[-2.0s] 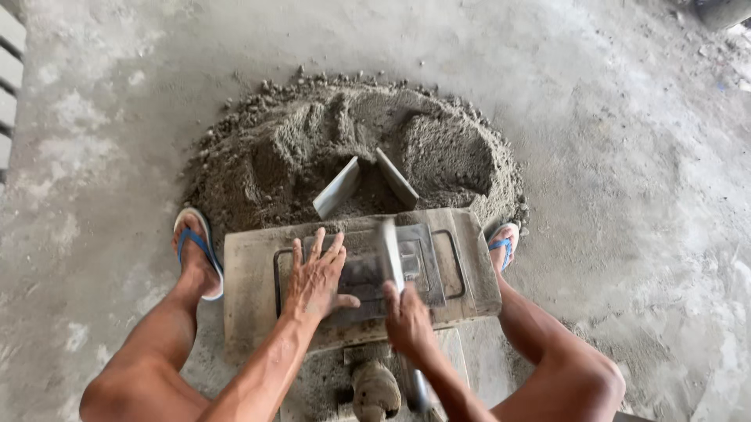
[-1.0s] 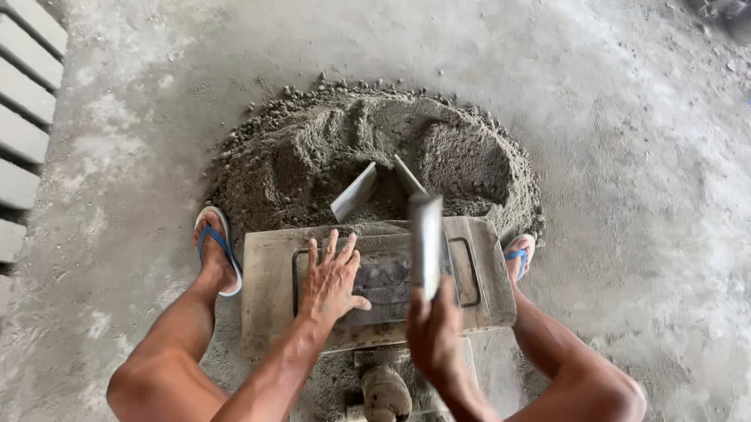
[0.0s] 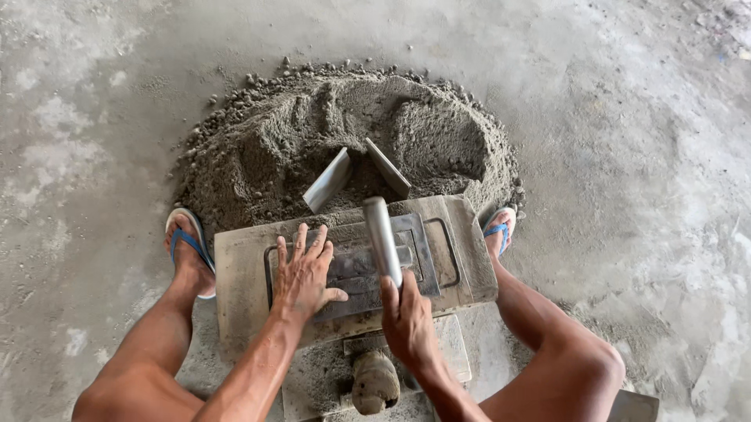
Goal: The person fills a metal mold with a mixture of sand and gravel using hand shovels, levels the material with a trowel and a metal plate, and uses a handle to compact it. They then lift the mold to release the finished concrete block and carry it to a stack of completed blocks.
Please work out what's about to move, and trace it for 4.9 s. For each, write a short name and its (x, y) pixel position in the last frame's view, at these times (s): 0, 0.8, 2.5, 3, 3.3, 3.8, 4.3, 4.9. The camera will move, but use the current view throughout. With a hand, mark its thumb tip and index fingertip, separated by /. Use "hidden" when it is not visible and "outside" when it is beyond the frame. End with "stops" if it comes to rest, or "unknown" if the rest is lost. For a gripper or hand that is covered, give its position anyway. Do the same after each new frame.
steel pipe: (393, 287) (477, 247) (468, 249) stops
metal mold frame with two handles: (364, 265) (368, 275) (395, 400) (396, 409) (393, 399) (378, 380) (371, 373) (371, 373)
metal press plate with block grip: (364, 265) (367, 270) (396, 409) (400, 418) (397, 408) (423, 419) (446, 396) (408, 385)
molded concrete block: hidden hidden hidden hidden hidden (399, 411) (410, 415) (402, 395)
left hand: (350, 305)/(330, 249) (281, 247)/(280, 254) (293, 395)/(298, 418) (296, 386)/(298, 404) (285, 383)/(297, 398) (303, 369)/(305, 374) (374, 375)/(378, 361) (364, 379)/(342, 356)
right hand: (391, 289)/(387, 298) (465, 242)/(492, 220) (471, 319)/(448, 335) (462, 362)/(432, 384) (490, 338)/(480, 361) (457, 340)/(451, 338) (438, 347)/(424, 337) (452, 344)/(436, 347)

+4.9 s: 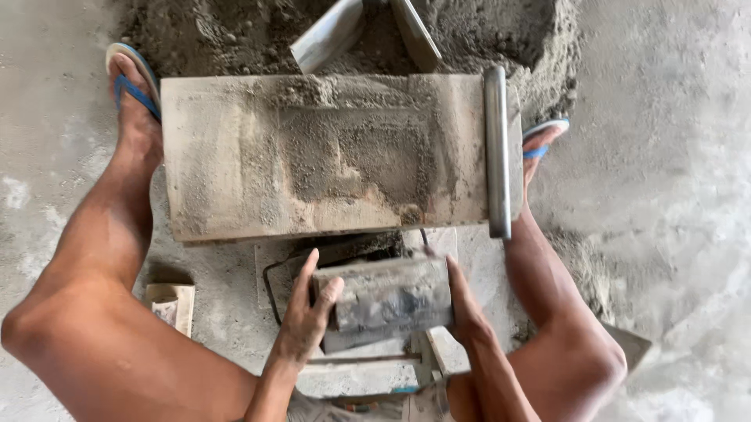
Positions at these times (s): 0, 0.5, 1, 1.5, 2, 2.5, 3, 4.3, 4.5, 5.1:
metal press plate with block grip: (390, 300) (372, 324) (363, 314) (366, 306) (244, 173) (203, 161) stops
molded concrete block: (381, 307) (371, 310) (362, 303) (362, 312) stops
left hand: (336, 292)/(315, 257) (311, 310)/(307, 274) (311, 312)/(293, 274) (400, 360)/(388, 313) (261, 189)/(215, 172) (225, 171)/(177, 157) (375, 268)/(379, 268) (392, 230)/(388, 236) (361, 209)/(370, 232) (369, 222)/(381, 235)
right hand: (454, 265)/(432, 264) (446, 290)/(418, 272) (460, 291)/(428, 273) (511, 316)/(468, 280) (354, 189)/(333, 179) (396, 185)/(376, 173) (474, 351)/(446, 343) (515, 325)/(475, 310) (474, 240)/(420, 235) (423, 211)/(393, 238)

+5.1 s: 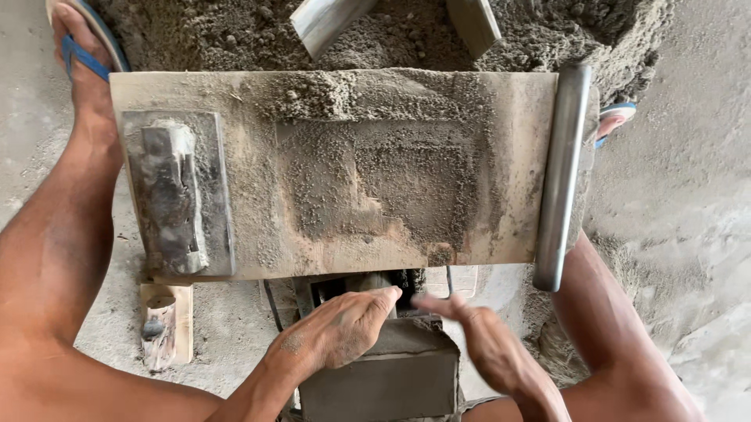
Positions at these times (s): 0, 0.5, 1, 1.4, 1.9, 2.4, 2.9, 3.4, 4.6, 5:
metal mold frame with two handles: (361, 299) (361, 299) (361, 299) (361, 299) (361, 299) (361, 299) (358, 302) (392, 342) (394, 160) (394, 160)
dark riveted base plate: hidden hidden hidden hidden (392, 121) (387, 180) stops
molded concrete block: (380, 375) (380, 375) (376, 387) (397, 323) outside hidden hidden hidden hidden hidden
flat metal scraper plate: (329, 21) (329, 21) (329, 21) (329, 21) (329, 21) (329, 21) (329, 21) (329, 21) (329, 21) outside
flat metal scraper plate: (473, 23) (473, 23) (473, 23) (473, 23) (473, 23) (473, 23) (473, 23) (473, 23) (473, 23) outside
left hand: (389, 303)/(401, 298) (327, 324)/(357, 306) (275, 359)/(323, 336) (264, 293)/(324, 275) (262, 54)/(311, 79) (256, 286)/(281, 270) (271, 295)/(266, 290) (224, 328)/(244, 342) (233, 5)/(239, 17) outside
right hand: (461, 301)/(416, 309) (522, 339)/(475, 320) (457, 363)/(426, 335) (489, 301)/(463, 304) (500, 116)/(467, 115) (520, 282)/(487, 267) (454, 277)/(445, 279) (552, 325)/(527, 341) (603, 13)/(592, 8) outside

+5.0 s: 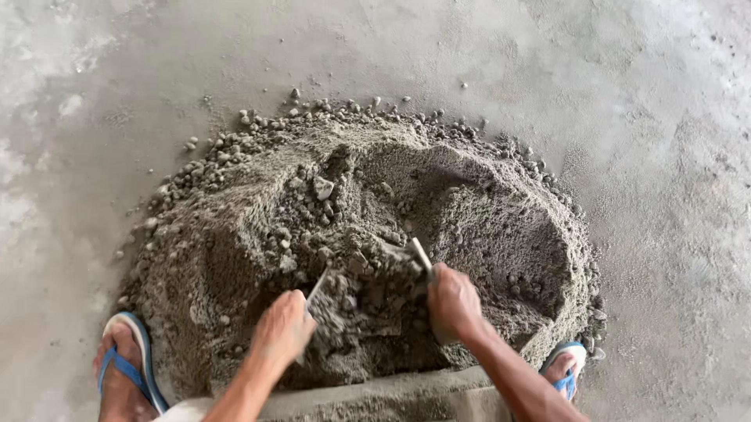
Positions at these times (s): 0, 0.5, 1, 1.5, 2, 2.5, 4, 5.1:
flat metal scraper plate: (310, 300) (309, 244) (281, 296) (298, 300) outside outside (273, 316) outside
flat metal scraper plate: (429, 275) (387, 229) (417, 274) (404, 287) (481, 356) outside (374, 345) outside
left hand: (301, 321)/(303, 324) (309, 266)/(304, 254) (285, 321)/(285, 323) (304, 326)/(304, 315) outside outside (271, 322)/(274, 314) outside
right hand: (439, 277)/(434, 299) (397, 234)/(399, 246) (428, 290)/(428, 308) (406, 298)/(406, 319) (473, 385)/(459, 399) outside (389, 355)/(404, 362) outside

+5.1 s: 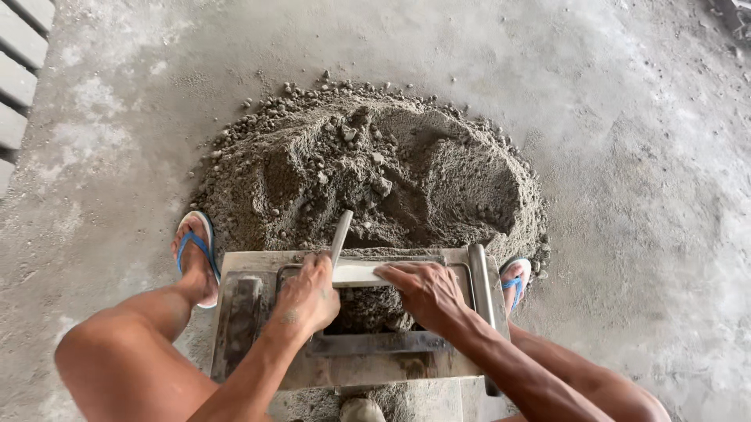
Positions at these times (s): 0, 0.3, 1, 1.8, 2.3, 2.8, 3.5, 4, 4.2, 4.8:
metal press plate with block grip: (241, 322) (241, 322) (241, 322) (241, 322) (241, 322) (241, 322) (241, 322) (230, 319) (229, 320) (199, 331)
flat metal scraper plate: (336, 252) (343, 274) (390, 284) (352, 274) (388, 287) (252, 324) (351, 219) stops
flat metal scraper plate: (375, 273) (428, 269) (386, 321) (425, 273) (385, 322) (483, 347) (411, 214) stops
left hand: (328, 292)/(327, 267) (343, 318)/(340, 297) (367, 297)/(397, 289) (356, 327)/(348, 305) (358, 295)/(402, 285) (269, 336)/(262, 317) (311, 205)/(302, 218) (255, 312)/(228, 322) (255, 312)/(225, 322) (155, 326)/(181, 318)
right hand: (403, 278)/(377, 278) (445, 294)/(428, 276) (427, 321)/(416, 321) (445, 320)/(436, 288) (431, 313)/(420, 322) (500, 348)/(495, 346) (423, 206)/(429, 191) (351, 315)/(352, 297) (334, 337)/(333, 321) (269, 402)/(240, 361)

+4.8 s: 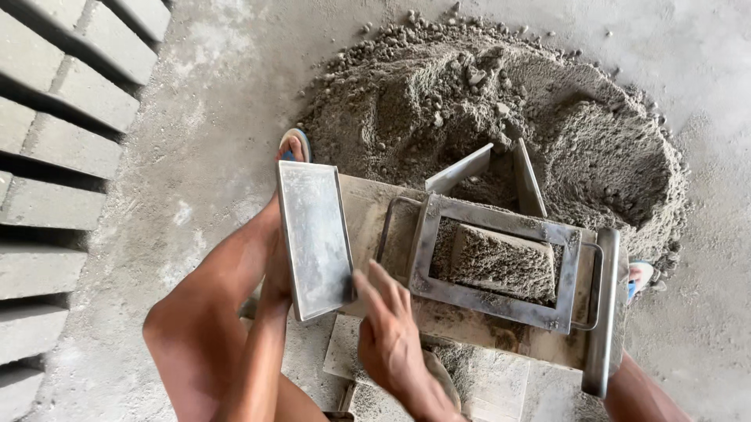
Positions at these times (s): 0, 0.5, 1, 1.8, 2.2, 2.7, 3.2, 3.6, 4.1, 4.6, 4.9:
metal mold frame with two handles: (495, 263) (495, 263) (495, 262) (477, 279) stops
metal press plate with block grip: (316, 239) (323, 235) (333, 237) stops
wooden float with handle: hidden hidden (251, 340) (251, 340) (251, 340) (242, 350) (403, 236) (483, 313) (463, 304) (452, 278) (467, 293)
left hand: (286, 222)/(300, 222) (343, 226)/(308, 221) (410, 208)/(402, 225) (345, 206)/(343, 219) (195, 303)/(193, 304) (240, 357)/(224, 337) (448, 296)/(439, 230) (558, 385)/(543, 317) (535, 371)/(513, 312) (526, 325)/(509, 265) (549, 358)/(529, 303)
right hand: (377, 325)/(359, 277) (465, 327)/(469, 289) (612, 277)/(607, 264) (554, 234)/(554, 217) (170, 284)/(184, 290) (163, 300)/(169, 298) (479, 329)/(468, 319) (449, 385)/(434, 386) (458, 377)/(450, 383) (448, 341)/(437, 334) (679, 357)/(599, 335)

